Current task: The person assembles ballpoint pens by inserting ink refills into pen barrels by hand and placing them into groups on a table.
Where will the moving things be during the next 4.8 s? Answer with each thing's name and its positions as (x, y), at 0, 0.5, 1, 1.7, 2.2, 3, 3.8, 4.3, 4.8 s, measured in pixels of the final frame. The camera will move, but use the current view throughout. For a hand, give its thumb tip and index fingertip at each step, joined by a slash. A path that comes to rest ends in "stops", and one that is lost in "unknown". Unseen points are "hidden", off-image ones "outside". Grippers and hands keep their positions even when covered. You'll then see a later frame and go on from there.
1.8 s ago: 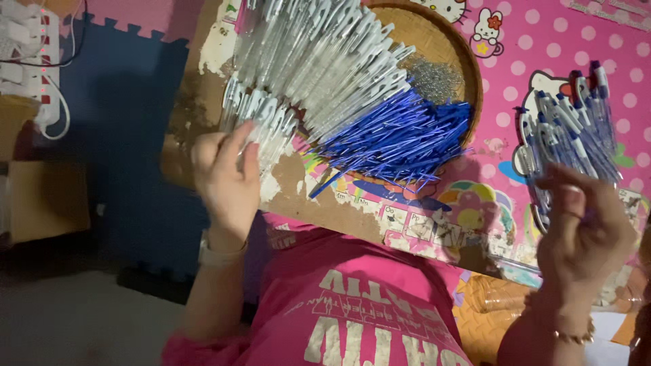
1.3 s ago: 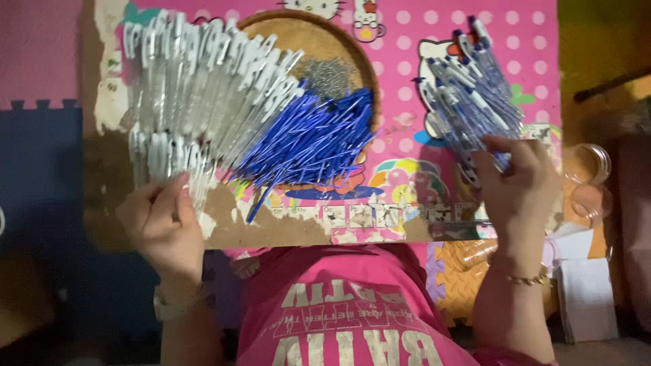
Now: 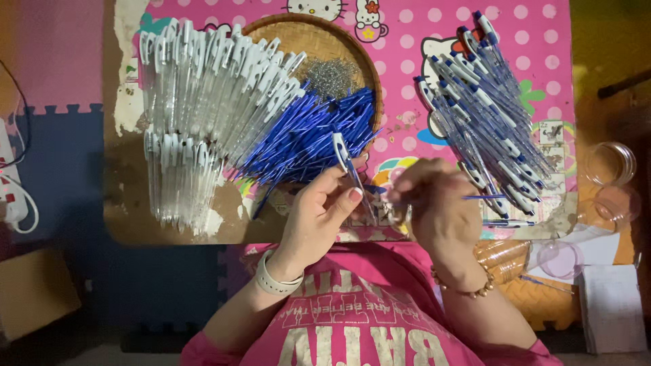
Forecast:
clear pen barrel with white clip: (354, 178) (359, 185) (358, 185) (349, 182) (339, 182) (335, 182) (327, 167) (295, 81) (282, 74)
thin blue rod: (480, 197) (428, 202) (412, 222) (414, 224) (401, 142) (409, 142) (418, 128) (471, 84) (471, 96)
blue pen refill: hidden hidden hidden hidden (370, 137) (366, 144) (375, 130) (401, 76) (402, 96)
left hand: (359, 187)/(364, 161) (364, 200)/(365, 179) (359, 202)/(361, 178) (355, 200)/(352, 174) (331, 197)/(348, 180) (322, 195)/(349, 194) (318, 180)/(332, 162) (282, 86)/(296, 69) (245, 55)/(270, 61)
right hand: (457, 179)/(404, 188) (372, 190)/(388, 184) (365, 190)/(372, 189) (382, 185)/(371, 189) (371, 134)/(362, 151) (376, 133)/(362, 136) (380, 122)/(373, 124) (432, 62)/(436, 79) (430, 84)/(445, 106)

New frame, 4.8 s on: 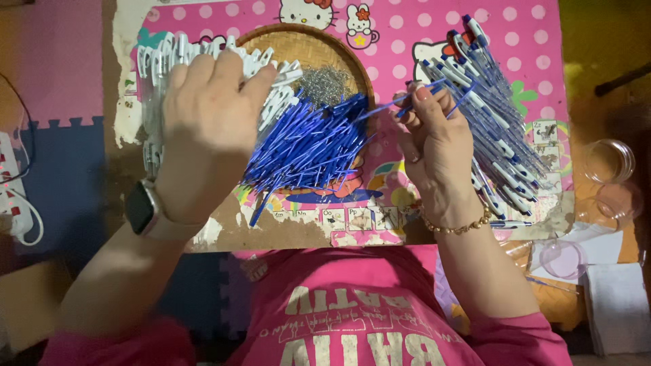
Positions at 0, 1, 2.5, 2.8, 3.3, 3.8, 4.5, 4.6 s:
clear pen barrel with white clip: (273, 85) (139, 187) hidden hidden hidden hidden hidden hidden
clear pen barrel with white clip: hidden hidden (406, 185) (401, 180) (374, 200) (353, 202) stops
clear pen barrel with white clip: hidden hidden hidden (463, 175) (401, 181) stops
thin blue rod: (459, 102) (303, 179) (494, 254) (479, 241) (457, 222) (413, 220) (406, 221) (406, 221)
left hand: (235, 68)/(261, 73) (154, 206)/(139, 188) (396, 188)/(427, 199) (413, 176)/(434, 192) (377, 211)/(387, 187) (365, 206)/(373, 182) stops
right hand: (418, 91)/(434, 111) (293, 159)/(293, 152) (438, 180)/(457, 174) (509, 200)/(516, 196) (507, 224)/(414, 197) (373, 202)/(380, 196) (359, 199)/(368, 197) (360, 199)/(367, 197)

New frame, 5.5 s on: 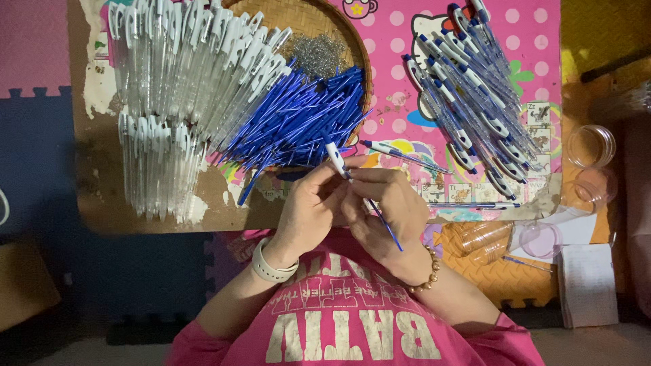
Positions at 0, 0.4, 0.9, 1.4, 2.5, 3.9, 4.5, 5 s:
clear pen barrel with white clip: (346, 176) (327, 176) (281, 170) (302, 148) (258, 119) (185, 117) (107, 166) (119, 152)
thin blue rod: (384, 222) (397, 166) (416, 89) (375, 109) (445, 93) (386, 83) (327, 136) (384, 152)
blue pen refill: hidden (339, 137) (369, 105) (348, 113) (375, 105) (344, 99) hidden hidden
left hand: (355, 177)/(367, 158) (325, 182)/(338, 158) (278, 175)/(289, 178) (296, 154)/(297, 132) (257, 123)/(263, 111) (190, 114)/(184, 103) (98, 185)/(111, 164) (114, 173)/(123, 157)
right hand: (348, 191)/(350, 197) (370, 139)/(342, 140) (395, 83)/(381, 88) (345, 116)/(351, 119) (405, 95)/(420, 99) (347, 97)/(362, 90) (312, 115)/(302, 99) (432, 152)/(431, 135)

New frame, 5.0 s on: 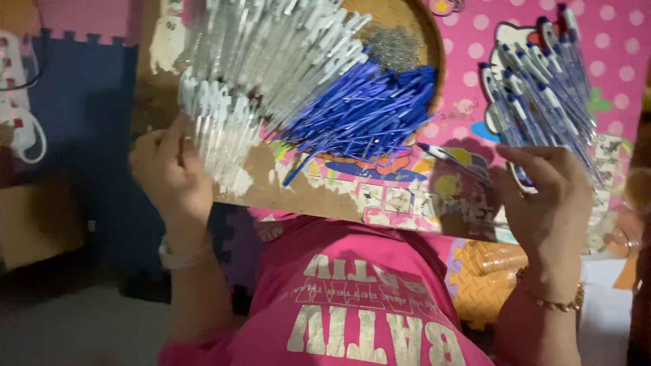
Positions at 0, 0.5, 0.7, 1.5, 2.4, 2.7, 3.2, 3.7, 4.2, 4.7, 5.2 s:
clear pen barrel with white clip: (460, 165) (467, 163) (491, 171) (378, 169) (394, 175) (396, 173) (393, 173) (394, 174) (391, 173) (391, 166) (374, 164)
thin blue rod: (448, 160) (490, 182) (519, 201) (472, 204) (458, 201) (449, 208) (426, 225) (472, 199) (463, 146) (487, 137) (548, 122)
blue pen refill: hidden hidden hidden hidden hidden hidden hidden hidden (416, 138) (432, 123) (459, 111)
left hand: (180, 134)/(187, 119) (180, 139)/(190, 116) (210, 152)/(214, 152) (367, 163)/(375, 155) (383, 179)/(391, 170) (389, 180)/(393, 171) (386, 179)/(387, 171) (384, 177)/(387, 171) (375, 178)/(384, 177) (369, 172)/(387, 173) (355, 169)/(367, 160)
right hand: (497, 168)/(501, 150) (472, 174)/(480, 162) (493, 181)/(495, 175) (517, 172)/(423, 179) (400, 179)/(417, 174) (398, 180)/(409, 179) (390, 185)/(390, 199) (432, 172)/(421, 167) (408, 144)/(411, 148) (439, 115)/(429, 115) (498, 97)/(481, 90)

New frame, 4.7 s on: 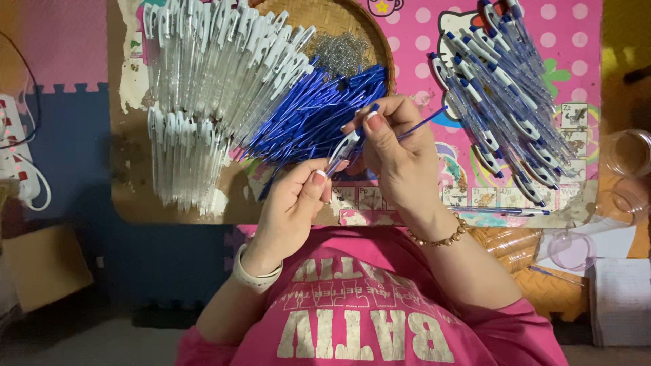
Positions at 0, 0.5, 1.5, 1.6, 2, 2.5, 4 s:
clear pen barrel with white clip: (332, 167) (318, 167) (294, 133) (281, 132) (293, 112) (303, 105) (150, 150)
thin blue rod: (419, 125) (473, 102) (437, 109) (442, 109) (432, 108) (470, 109) hidden
blue pen refill: (366, 120) (391, 105) (370, 120) (371, 117) (365, 120) (401, 102) hidden
left hand: (321, 175)/(342, 173) (307, 174)/(322, 164) (290, 133)/(299, 123) (282, 131)/(285, 126) (306, 136)/(297, 114) (309, 112)/(303, 105) (160, 160)/(142, 138)
right hand: (369, 111)/(364, 113) (422, 86)/(409, 82) (400, 106)/(396, 113) (409, 101)/(404, 111) (397, 106)/(392, 109) (441, 100)/(435, 105) (322, 103)/(312, 100)

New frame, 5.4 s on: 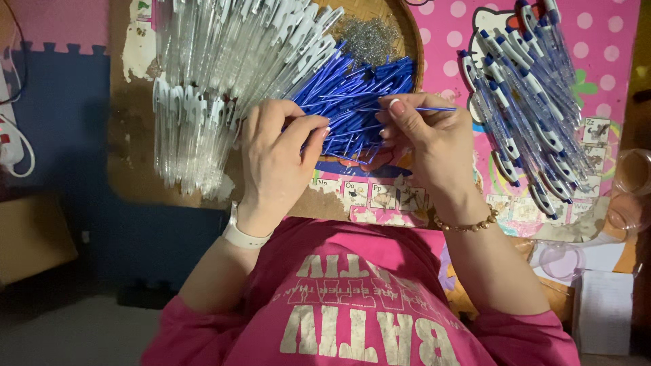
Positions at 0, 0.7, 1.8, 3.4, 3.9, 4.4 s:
thin blue rod: (419, 109) (417, 109) (388, 122) hidden hidden hidden
left hand: (325, 125)/(321, 124) (324, 125)/(322, 125) (331, 119)/(328, 117) (324, 102)/(313, 89) (329, 158)/(332, 149) (374, 193)/(386, 182)
right hand: (392, 102)/(387, 102) (386, 100)/(375, 102) (362, 119)/(354, 112) (460, 251)/(469, 216) (562, 263)/(581, 241) unknown

